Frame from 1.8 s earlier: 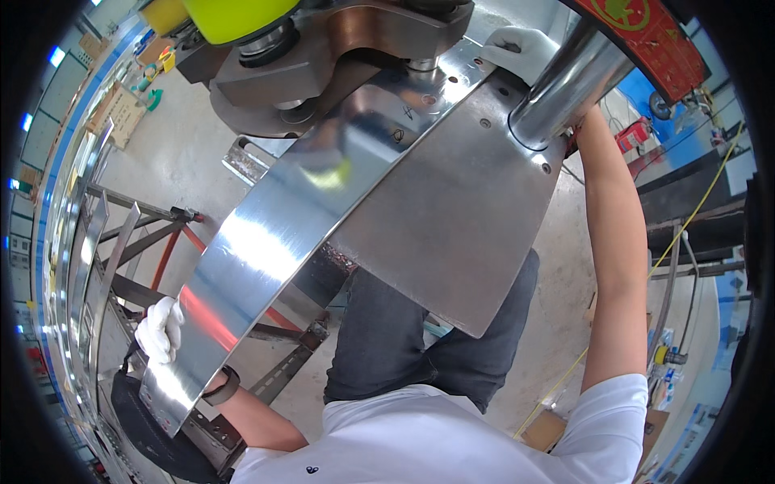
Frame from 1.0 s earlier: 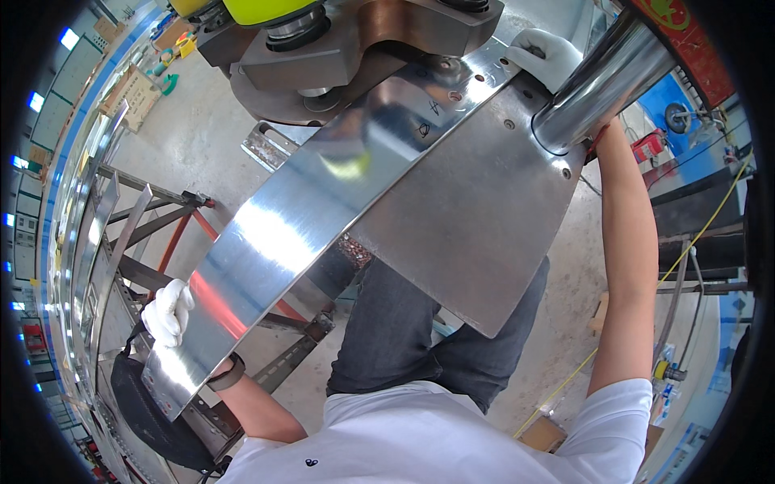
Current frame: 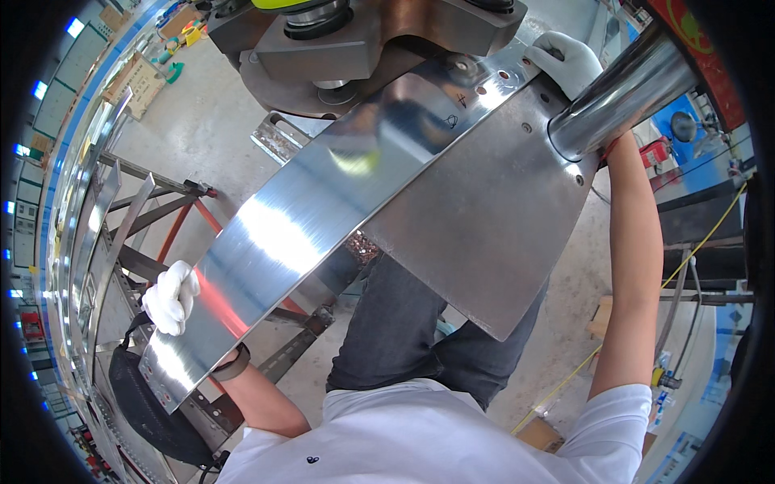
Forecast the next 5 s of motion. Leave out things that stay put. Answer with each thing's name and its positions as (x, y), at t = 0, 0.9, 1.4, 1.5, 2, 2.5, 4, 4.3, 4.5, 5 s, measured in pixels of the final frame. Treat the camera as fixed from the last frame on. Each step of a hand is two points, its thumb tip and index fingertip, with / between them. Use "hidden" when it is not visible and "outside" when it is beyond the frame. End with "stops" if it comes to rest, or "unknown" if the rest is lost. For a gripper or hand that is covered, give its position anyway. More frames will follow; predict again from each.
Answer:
shiny metal strip with punched holes: (317, 202) (321, 200) (321, 200) (323, 199) (325, 197) (326, 196) (324, 199) (313, 224) (294, 248) (284, 251)
left hand: (158, 307)/(167, 325) (173, 286)/(179, 312) (177, 290)/(177, 309) (177, 288)/(176, 308) (178, 293)/(175, 308) (177, 292)/(174, 310) (186, 273)/(185, 293) (192, 270)/(204, 282) (151, 301)/(167, 320) (154, 337)/(157, 316)
right hand: (531, 53)/(533, 56) (537, 42)/(543, 44) (537, 42)/(547, 46) (538, 43)/(549, 45) (539, 43)/(548, 45) (539, 42)/(548, 44) (538, 44)/(546, 47) (546, 44)/(551, 51) (552, 48)/(554, 49) (550, 53)/(550, 56)

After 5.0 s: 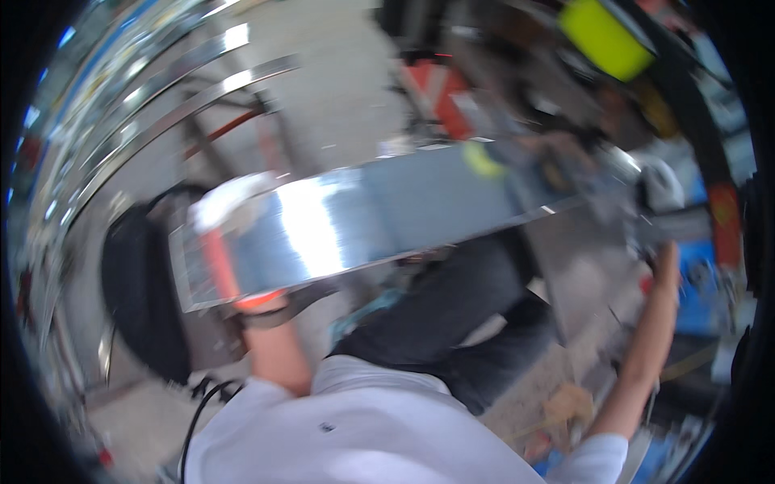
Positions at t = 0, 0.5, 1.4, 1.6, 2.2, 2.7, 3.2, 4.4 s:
shiny metal strip with punched holes: (412, 203) (421, 167) (495, 159) (505, 151) (518, 154) (579, 250) (590, 296) (367, 391)
left hand: (205, 209)/(228, 189) (231, 178)/(223, 172) (377, 168)/(380, 152) (309, 160)/(356, 149) (409, 243)/(426, 183) (451, 318)/(461, 244) (432, 293)/(460, 275) outside
right hand: (650, 173)/(647, 174) (680, 243)/(676, 237) (629, 328)/(640, 315) (591, 345)/(602, 334) (575, 362)/(582, 354) (476, 381)/(462, 351) (448, 338)/(438, 314) outside

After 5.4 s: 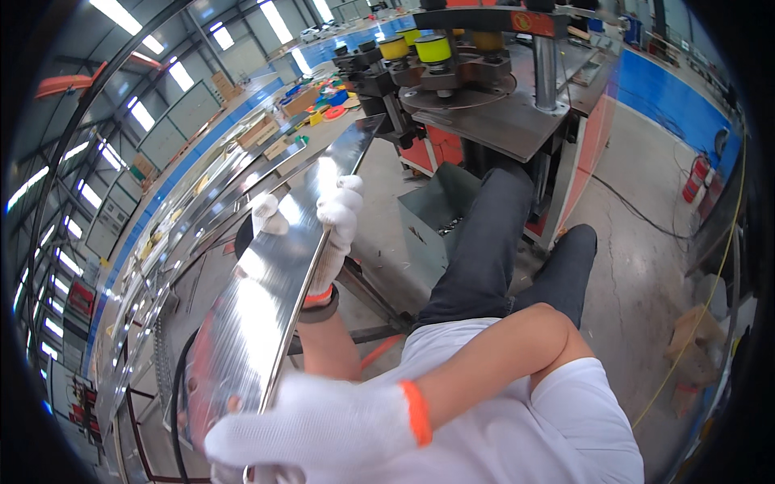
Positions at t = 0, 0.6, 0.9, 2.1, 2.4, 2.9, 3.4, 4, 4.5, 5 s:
shiny metal strip with punched holes: (303, 218) (303, 186) (317, 187) (278, 187) (264, 179) stops
left hand: (275, 200)/(336, 173) (282, 188)/(297, 157) (307, 205)/(320, 165) (417, 215)/(426, 205) (415, 208)/(427, 196) (463, 167)/(478, 174) (543, 229)/(549, 244) (589, 228)/(589, 246) (588, 239)/(586, 255) (617, 288)/(613, 305)
right hand: (207, 439)/(226, 462) (426, 194)/(410, 222) (435, 184)/(428, 199) (335, 186)/(336, 203) (349, 172)/(346, 195) (553, 190)/(538, 199) (641, 274)/(629, 275) unknown

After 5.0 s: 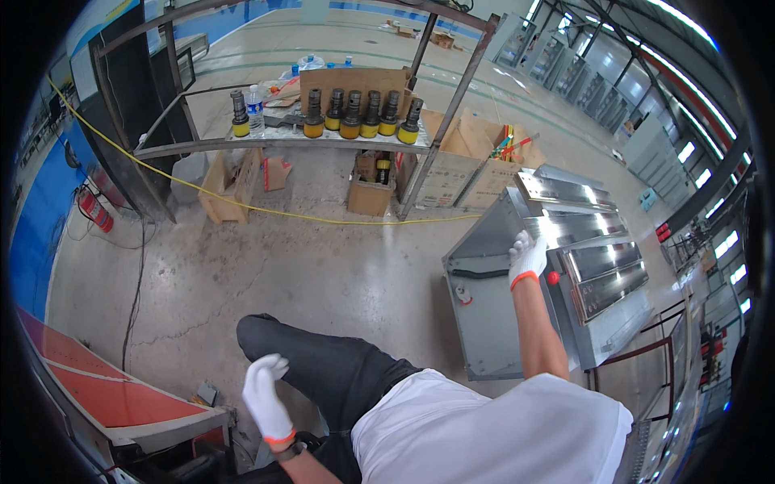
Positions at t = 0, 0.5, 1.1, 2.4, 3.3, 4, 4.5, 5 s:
shiny metal strip with pen-marked circles: (581, 226) (533, 239) (484, 265) hidden outside outside outside outside
left hand: (263, 367)/(277, 358) (433, 271)/(441, 280) (381, 302)/(387, 294) unknown
right hand: (545, 231)/(523, 228) (435, 290)/(417, 298) (541, 254)/(510, 234) (250, 429)/(171, 403) unknown

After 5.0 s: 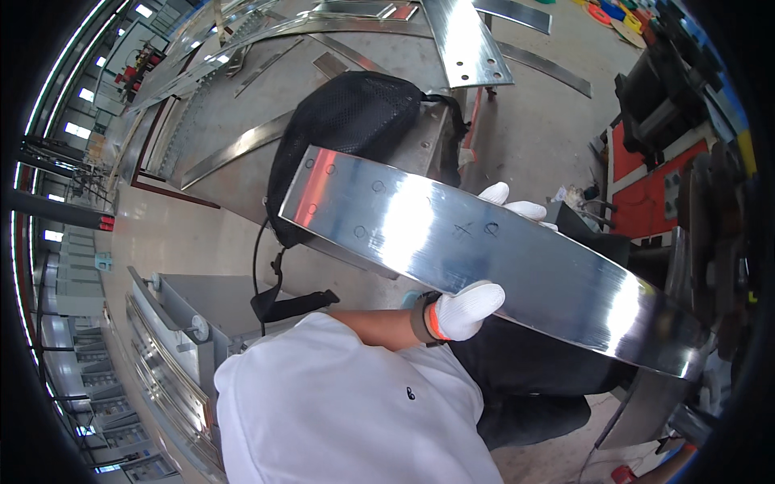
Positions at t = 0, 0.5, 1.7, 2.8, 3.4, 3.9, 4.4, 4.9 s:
shiny metal strip with pen-marked circles: (503, 257) (627, 309) (663, 323) (659, 313) stops
left hand: (505, 293)/(504, 185) (600, 316)/(603, 238) (628, 354)/(658, 261) (625, 346)/(659, 269) (618, 357)/(651, 252) (609, 359)/(656, 257) (608, 356)/(658, 260) (619, 357)/(660, 263)

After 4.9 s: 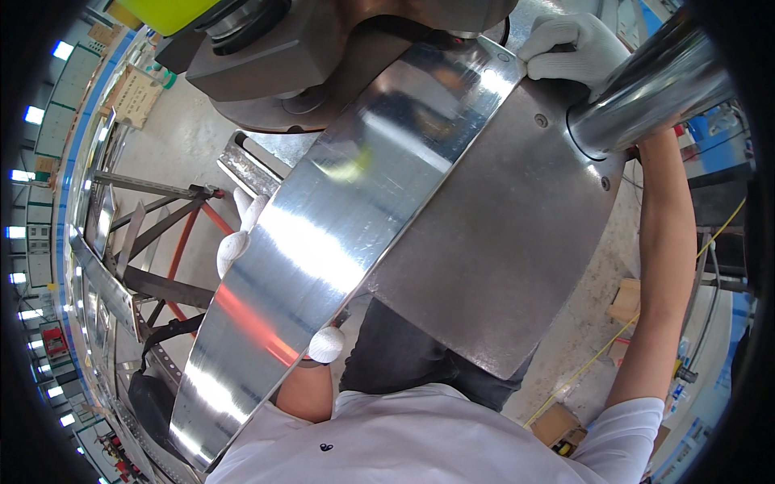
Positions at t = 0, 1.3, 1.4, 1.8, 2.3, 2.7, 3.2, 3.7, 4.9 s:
shiny metal strip with pen-marked circles: (331, 218) (335, 222) (331, 223) (336, 219) (329, 221) (327, 220) (310, 206) (304, 200) (301, 200)
left hand: (336, 346)/(238, 230) (333, 356)/(231, 230) (335, 355)/(227, 233) (316, 342)/(231, 233) (327, 332)/(234, 231) (316, 317)/(234, 224) (298, 311)/(220, 215) (277, 295)/(215, 217) (273, 302)/(220, 217)
right hand: (534, 68)/(529, 64) (542, 68)/(536, 66) (536, 67)/(529, 64) (533, 68)/(524, 62) (539, 68)/(530, 63) (534, 65)/(529, 63) (513, 47)/(500, 34) (504, 40)/(498, 29) (498, 41)/(496, 25)

